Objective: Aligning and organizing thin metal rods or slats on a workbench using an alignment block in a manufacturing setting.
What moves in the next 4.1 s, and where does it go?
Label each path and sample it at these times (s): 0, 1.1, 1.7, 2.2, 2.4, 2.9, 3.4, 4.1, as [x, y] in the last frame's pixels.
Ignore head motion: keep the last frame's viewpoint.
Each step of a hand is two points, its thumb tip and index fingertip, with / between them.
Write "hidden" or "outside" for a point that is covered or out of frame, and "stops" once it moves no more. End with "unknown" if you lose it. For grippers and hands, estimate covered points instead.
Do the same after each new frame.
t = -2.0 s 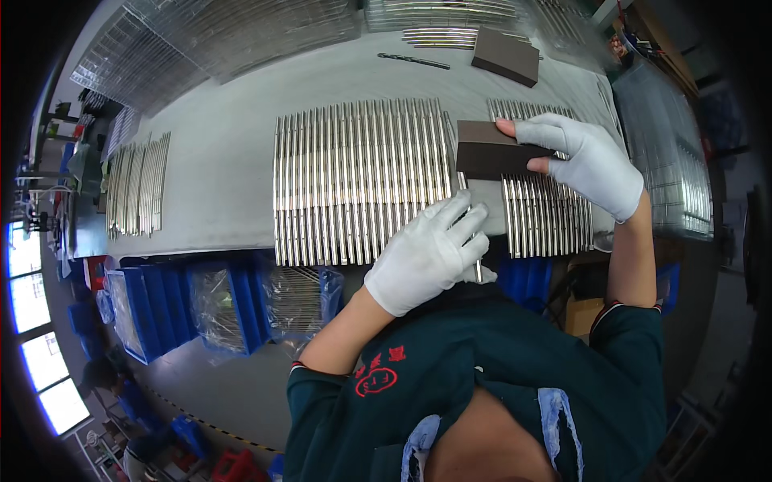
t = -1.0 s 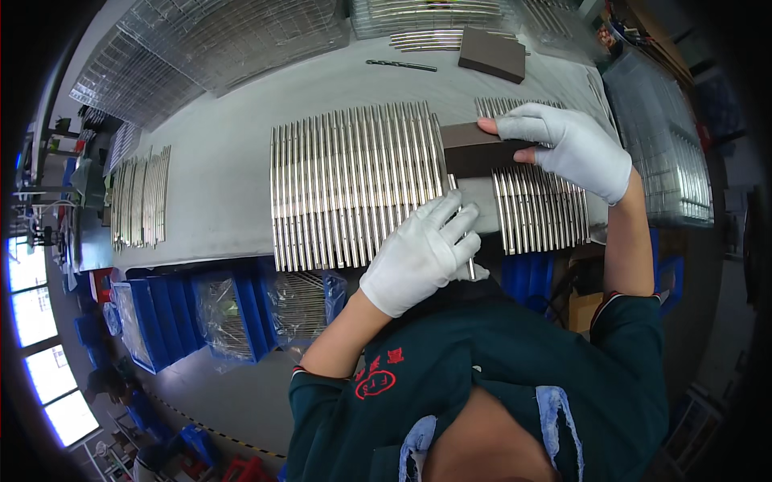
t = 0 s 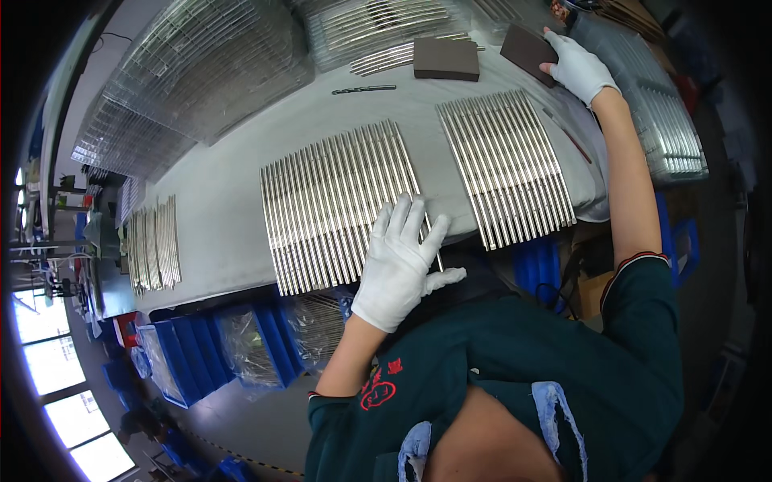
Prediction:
dark brown alignment block: [527, 54] [535, 53] [535, 53] [535, 53] [535, 53] [535, 53] [517, 42] [501, 94]
dark brown alignment block: [446, 59] [446, 59] [446, 59] [442, 65] [435, 64] [402, 47] [418, 55] [418, 55]
single thin metal rod: [427, 219] [416, 155] [425, 28] [389, 66] [387, 69] hidden hidden hidden
left hand: [458, 273]/[443, 213] [472, 236]/[463, 203] [435, 248]/[402, 203] [411, 251]/[377, 214] [401, 254]/[368, 220] [390, 261]/[359, 231] [364, 260]/[331, 232] [465, 258]/[434, 200]
right hand: [551, 61]/[547, 28] [453, 200]/[405, 180] [436, 13]/[418, 18] [431, 89]/[416, 31] [448, 85]/[426, 46] [417, 68]/[398, 36] [499, 53]/[492, 15] [518, 98]/[505, 63]

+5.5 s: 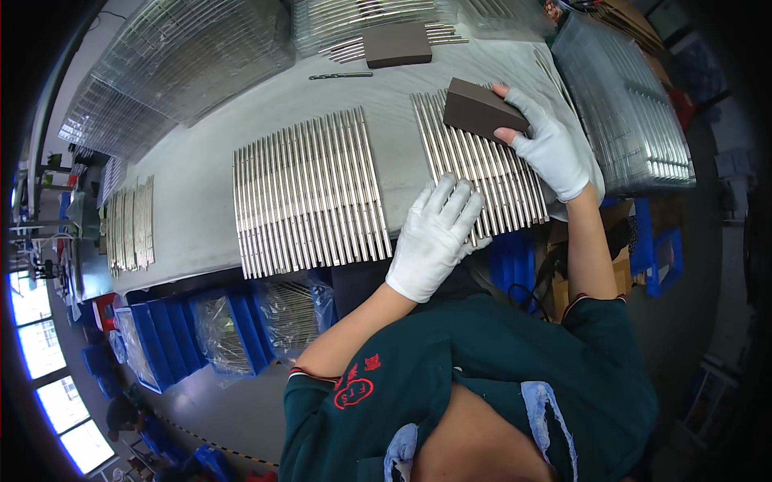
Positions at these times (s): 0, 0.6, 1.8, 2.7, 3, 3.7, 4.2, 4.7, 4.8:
dark brown alignment block: [482, 111] [472, 133] [357, 91] [483, 134] [483, 131] [474, 89] [494, 117] [474, 135] [437, 140]
left hand: [476, 243]/[478, 194] [483, 250]/[482, 200] [490, 257]/[484, 199] [493, 246]/[467, 178] [494, 248]/[468, 179] [478, 243]/[465, 182] [453, 240]/[467, 196] [478, 246]/[472, 203] [478, 246]/[471, 203]
right hand: [498, 132]/[494, 86] [492, 148]/[468, 111] [368, 85]/[353, 57] [502, 150]/[481, 109] [499, 144]/[477, 106] [489, 118]/[479, 70] [514, 134]/[505, 91] [492, 147]/[474, 103] [471, 152]/[448, 112]

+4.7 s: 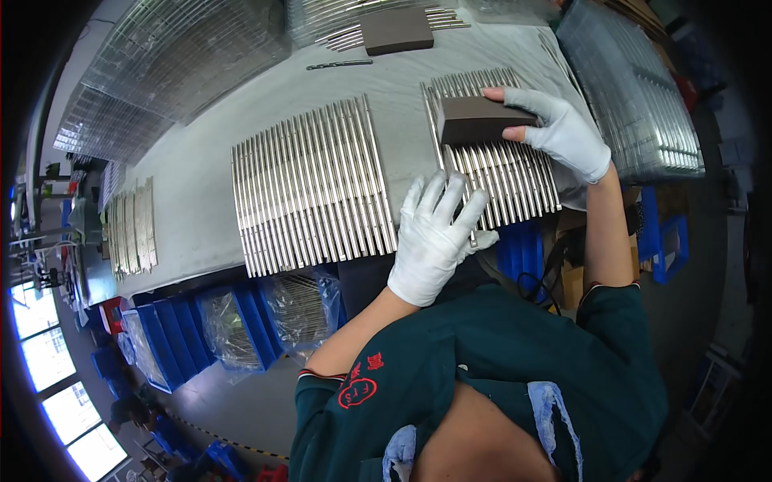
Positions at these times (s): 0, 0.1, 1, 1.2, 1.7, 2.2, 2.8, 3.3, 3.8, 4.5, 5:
dark brown alignment block: [482, 122] [443, 128] [533, 78] [518, 81] [544, 74] [546, 76] [500, 17] [496, 20] stops
wide row of metal rods: [311, 186] [311, 186] [311, 186] [311, 186] [311, 186] [308, 186] [291, 192] [311, 184] [294, 191] [275, 198] [277, 200]
left hand: [488, 235]/[481, 191] [487, 236]/[480, 192] [495, 247]/[481, 187] [494, 240]/[481, 187] [499, 235]/[486, 178] [437, 253]/[399, 172] [454, 275]/[439, 198] [423, 281]/[399, 202] [408, 262]/[365, 193] [437, 273]/[407, 194] [425, 269]/[387, 195]
right hand: [500, 134]/[480, 88] [479, 139]/[453, 98] [550, 98]/[562, 61] [533, 99]/[542, 66] [558, 92]/[561, 67] [558, 86]/[566, 59] [512, 35]/[529, 8] [510, 40]/[525, 10] stops

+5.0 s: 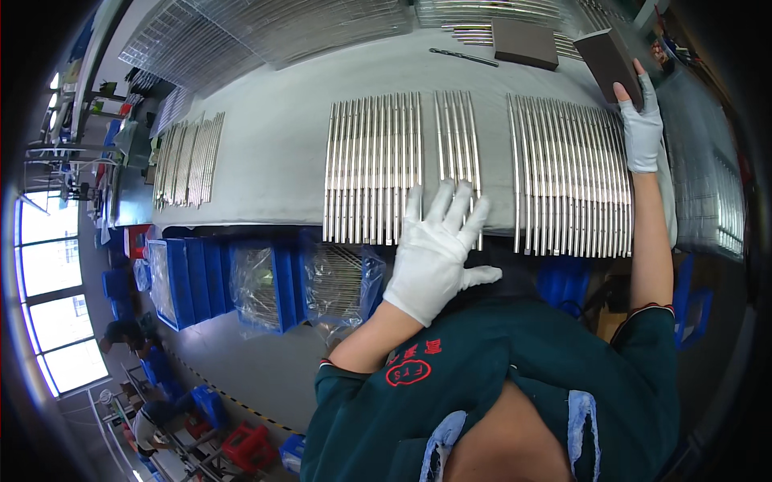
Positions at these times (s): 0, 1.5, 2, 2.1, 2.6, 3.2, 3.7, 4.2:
dark brown alignment block: [609, 66] [603, 66] [604, 67] [607, 67] [519, 78] [471, 108] [454, 131] [505, 126]
wide row of metal rods: [376, 169] [381, 168] [361, 163] [372, 163] [398, 163] [404, 162] stops
left hand: [496, 276]/[483, 196] [486, 270]/[447, 180] [425, 235]/[375, 168] [445, 244]/[400, 170] [445, 253]/[426, 187] [449, 246]/[448, 203] [469, 255]/[453, 212] [475, 257]/[457, 212]
right hand: [616, 83]/[632, 61] [610, 83]/[627, 59] [613, 84]/[630, 61] [612, 84]/[629, 60] [540, 100]/[538, 47] [503, 136]/[476, 77] [492, 149]/[446, 105] [543, 147]/[501, 98]

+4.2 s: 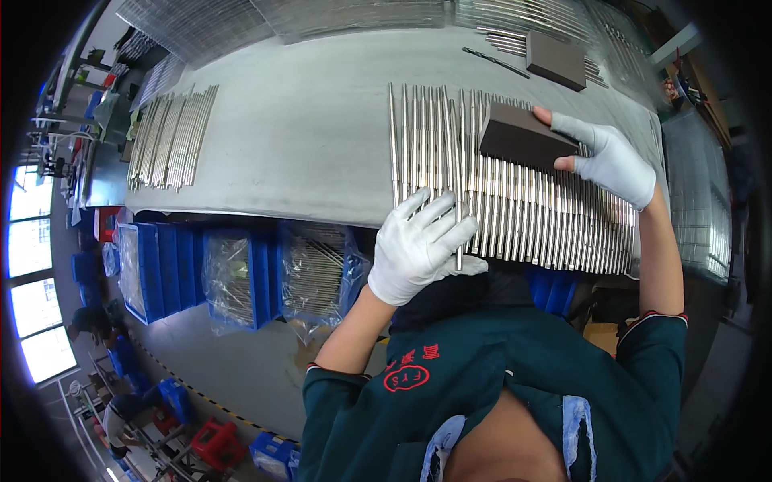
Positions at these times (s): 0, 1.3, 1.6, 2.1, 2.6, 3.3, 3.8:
dark brown alignment block: [525, 139] [541, 130] [561, 140] [557, 142] [466, 131] [453, 126] [461, 126]
left hand: [482, 266]/[470, 220] [475, 265]/[470, 218] [466, 259]/[457, 207] [426, 187]/[397, 149] [443, 197]/[422, 156] [448, 197]/[428, 155] [448, 196]/[428, 155]
right hand: [557, 164]/[527, 110] [568, 162]/[554, 104] [579, 176]/[574, 120] [574, 178]/[572, 121] [520, 156]/[483, 115] [505, 147]/[462, 108] [513, 145]/[469, 103]

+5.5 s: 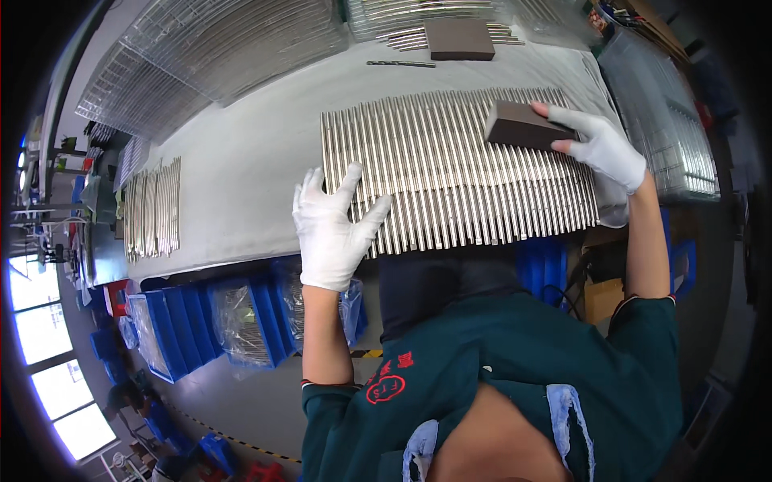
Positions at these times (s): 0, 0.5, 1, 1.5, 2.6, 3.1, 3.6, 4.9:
dark brown alignment block: [526, 127] [443, 128] [435, 131] [574, 104] [490, 139] [476, 170] [485, 174] [604, 68]
left hand: [388, 203]/[358, 167] [380, 198]/[343, 163] [383, 198]/[343, 162] [376, 199]/[339, 164] [376, 200]/[332, 165] [395, 217]/[341, 165] [401, 218]/[348, 165] [395, 216]/[344, 164]
right hand: [552, 146]/[528, 102] [490, 141]/[452, 107] [482, 139]/[439, 108] [598, 127]/[582, 83] [527, 162]/[498, 114] [517, 186]/[482, 153] [516, 185]/[481, 154] [617, 100]/[609, 82]

